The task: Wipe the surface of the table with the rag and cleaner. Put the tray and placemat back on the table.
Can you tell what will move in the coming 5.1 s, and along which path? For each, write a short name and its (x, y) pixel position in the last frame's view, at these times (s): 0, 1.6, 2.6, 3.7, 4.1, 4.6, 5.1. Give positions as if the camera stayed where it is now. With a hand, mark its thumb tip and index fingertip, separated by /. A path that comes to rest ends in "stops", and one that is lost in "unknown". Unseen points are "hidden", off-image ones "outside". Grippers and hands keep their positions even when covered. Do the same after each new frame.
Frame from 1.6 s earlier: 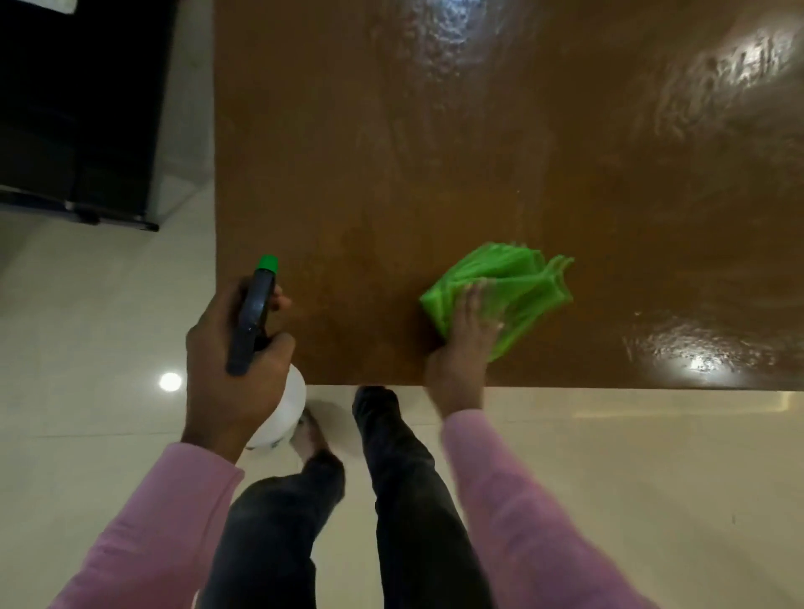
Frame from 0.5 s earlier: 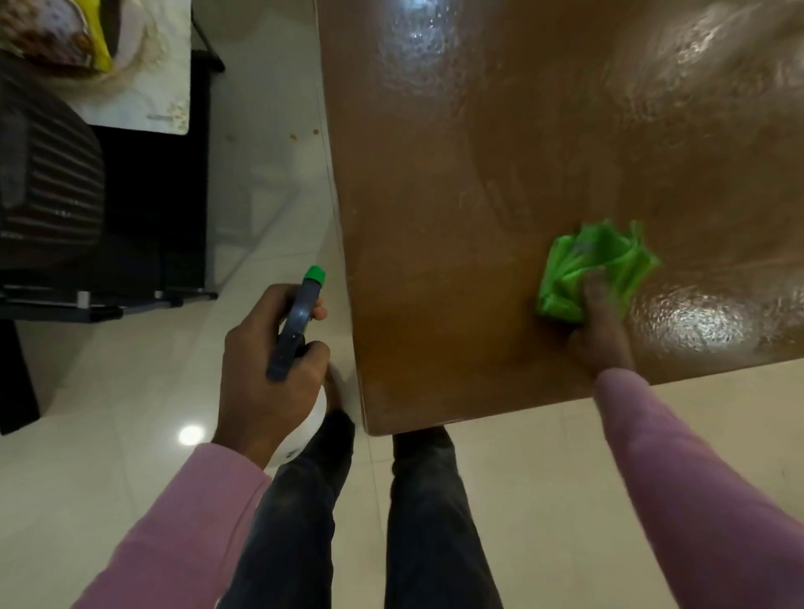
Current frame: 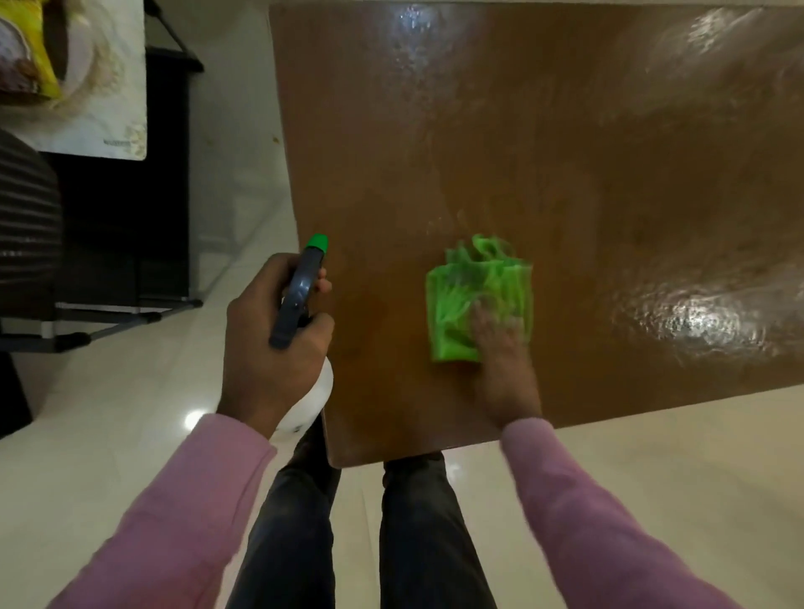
green cleaning rag: (477, 299) (305, 246) (424, 503) (435, 396) (463, 390) stops
white spray bottle with black and green nozzle: (301, 352) (303, 381) (334, 441) (364, 426) (370, 423) (359, 416) (359, 416)
left hand: (326, 309)/(325, 277) (299, 351)/(283, 315) (359, 466)/(327, 435) (396, 475)/(361, 432) (398, 482)/(362, 433) outside/(288, 608) outside
right hand: (488, 366)/(475, 301) (361, 293)/(298, 279) (462, 511)/(423, 493) (453, 394)/(445, 346) (467, 461)/(446, 412) (520, 597)/(534, 520) outside

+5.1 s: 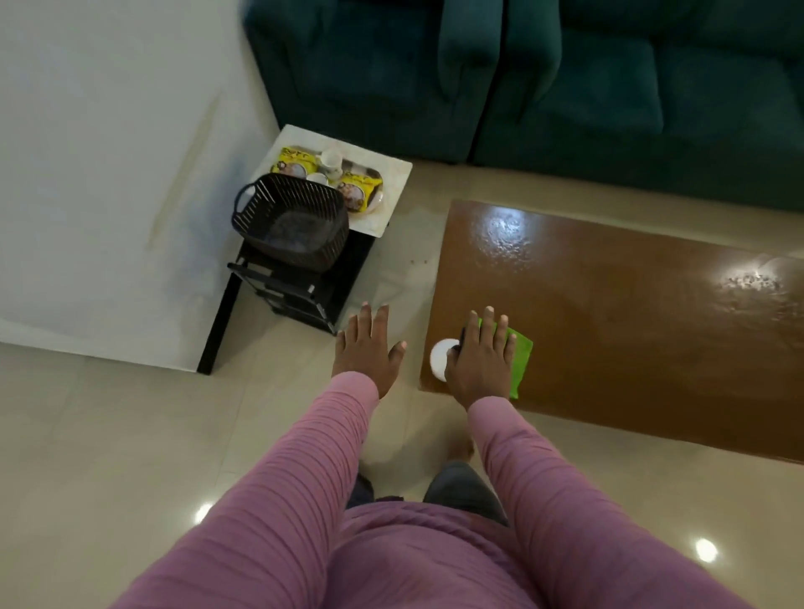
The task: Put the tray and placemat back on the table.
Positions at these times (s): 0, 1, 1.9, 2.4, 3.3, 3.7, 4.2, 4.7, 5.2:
tray with two cups and yellow snack packets: (327, 180) (327, 180) (327, 180) (327, 180) (329, 181) (345, 148) (366, 165) (448, 196) (511, 250)
left hand: (399, 339)/(380, 300) (260, 219)/(244, 192) (250, 130)/(243, 110) (284, 154)/(277, 138) unknown
right hand: (455, 346)/(477, 309) (320, 220)/(341, 186) (319, 146)/(343, 121) (357, 174)/(377, 162) (371, 182)/(377, 182) (389, 161)/(398, 161) (418, 179)/(422, 177) (506, 208)/(524, 201) (577, 240)/(593, 242)

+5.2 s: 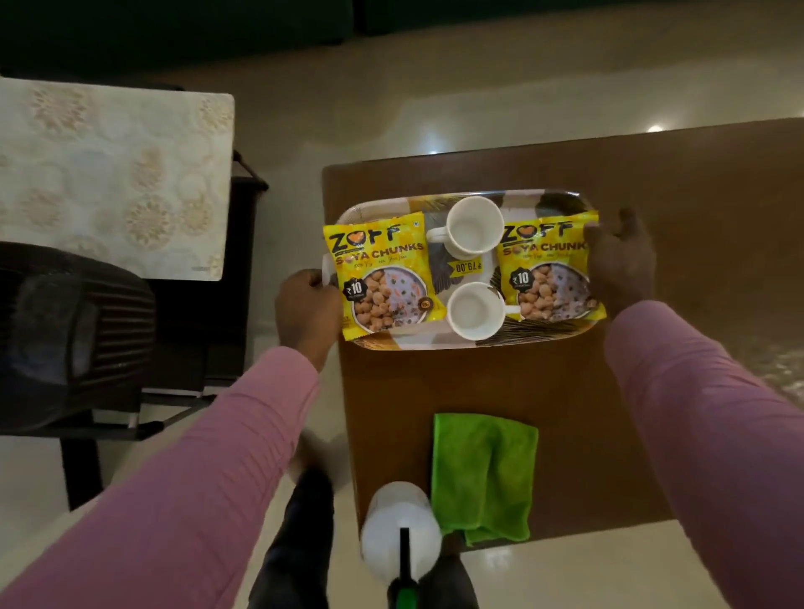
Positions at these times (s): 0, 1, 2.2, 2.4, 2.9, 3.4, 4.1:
tray with two cups and yellow snack packets: (462, 269) (477, 272) (547, 269) stops
cream placemat with floral pattern: (111, 178) (111, 178) (111, 178) (111, 178) (111, 178) (111, 178) (14, 113)
left hand: (334, 287)/(346, 286) (350, 306)/(343, 289) outside outside outside outside outside
right hand: (593, 223)/(622, 208) (586, 228)/(621, 208) outside outside outside (129, 172)/(171, 149) (152, 106)/(165, 79)

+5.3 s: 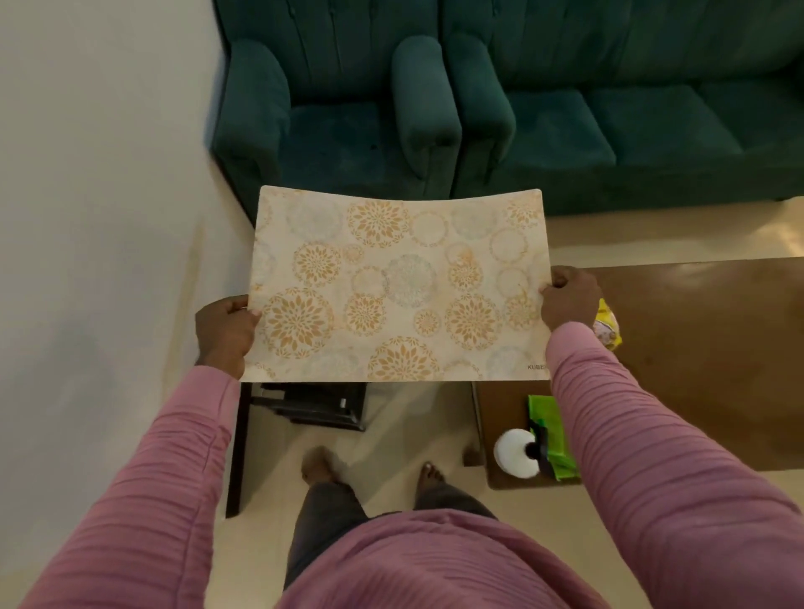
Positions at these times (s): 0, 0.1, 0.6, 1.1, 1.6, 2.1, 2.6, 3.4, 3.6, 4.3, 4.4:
tray with two cups and yellow snack packets: (608, 326) (608, 326) (608, 326) (608, 326) (608, 326) (608, 326) (608, 326) (608, 326) (608, 326) (526, 337) (525, 338)
cream placemat with floral pattern: (402, 286) (423, 297) (532, 373) (741, 405) outside (792, 355) (701, 354) (694, 357) stops
left hand: (257, 310)/(254, 295) (276, 325)/(273, 311) (374, 422)/(363, 398) (597, 466)/(595, 445) (764, 435)/(781, 424) (708, 373)/(701, 366) (640, 373)/(629, 370) (638, 378)/(634, 374) (649, 356)/(642, 359) (491, 333)/(482, 331) (482, 334)/(481, 336)
right hand: (551, 287)/(548, 273) (577, 299)/(577, 284) (724, 381)/(723, 364) outside outside outside outside (799, 333)/(791, 330) (773, 329)/(775, 319) (617, 313)/(612, 317) (614, 310)/(609, 321)

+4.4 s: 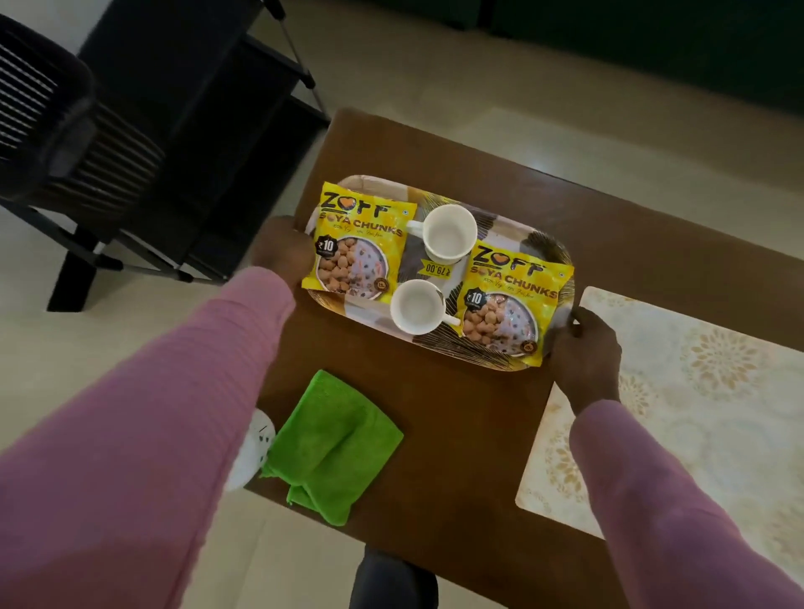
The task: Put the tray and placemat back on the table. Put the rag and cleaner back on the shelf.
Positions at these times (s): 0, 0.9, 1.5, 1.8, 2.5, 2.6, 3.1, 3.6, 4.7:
green cleaning rag: (333, 445) (333, 445) (333, 445) (333, 445) (333, 445) (333, 445) (333, 445) (333, 429) (360, 460)
tray with two cups and yellow snack packets: (438, 271) (648, 404) (691, 434) (693, 433) (735, 423) stops
left hand: (298, 236)/(309, 237) (548, 381)/(554, 376) (609, 418)/(610, 408) (607, 422)/(615, 411) (456, 511)/(460, 464) (407, 517)/(414, 473) (285, 499)/(289, 493) (300, 466)/(300, 468) (385, 540)/(395, 524)
right hand: (570, 303)/(554, 317) outside outside outside (640, 561)/(674, 534) (573, 549)/(597, 517) (384, 487)/(403, 462) (348, 458)/(355, 432) (412, 457)/(419, 484)

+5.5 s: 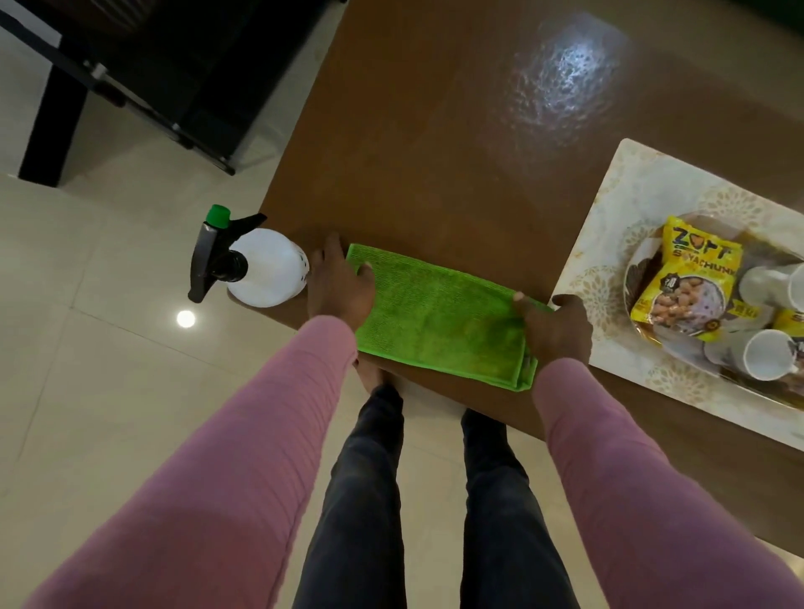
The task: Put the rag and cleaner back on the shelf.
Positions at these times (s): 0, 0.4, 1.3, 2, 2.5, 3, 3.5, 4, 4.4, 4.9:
green cleaning rag: (442, 316) (442, 320) (700, 343) outside outside (685, 468) (502, 375) (428, 345) (372, 315) (263, 252)
white spray bottle with black and green nozzle: (256, 266) (256, 266) (256, 266) (256, 266) (256, 266) (256, 266) (256, 266) (256, 266) (278, 270) (206, 236)
left hand: (367, 264)/(338, 238) (368, 277)/(361, 259) (427, 317)/(412, 281) (749, 322)/(746, 259) (794, 495)/outside outside (386, 258)/(407, 183) (151, 321)/(142, 221) (227, 291)/(241, 213) (130, 228)/(135, 153)
right hand: (521, 292)/(554, 297) (523, 315)/(533, 296) outside unknown

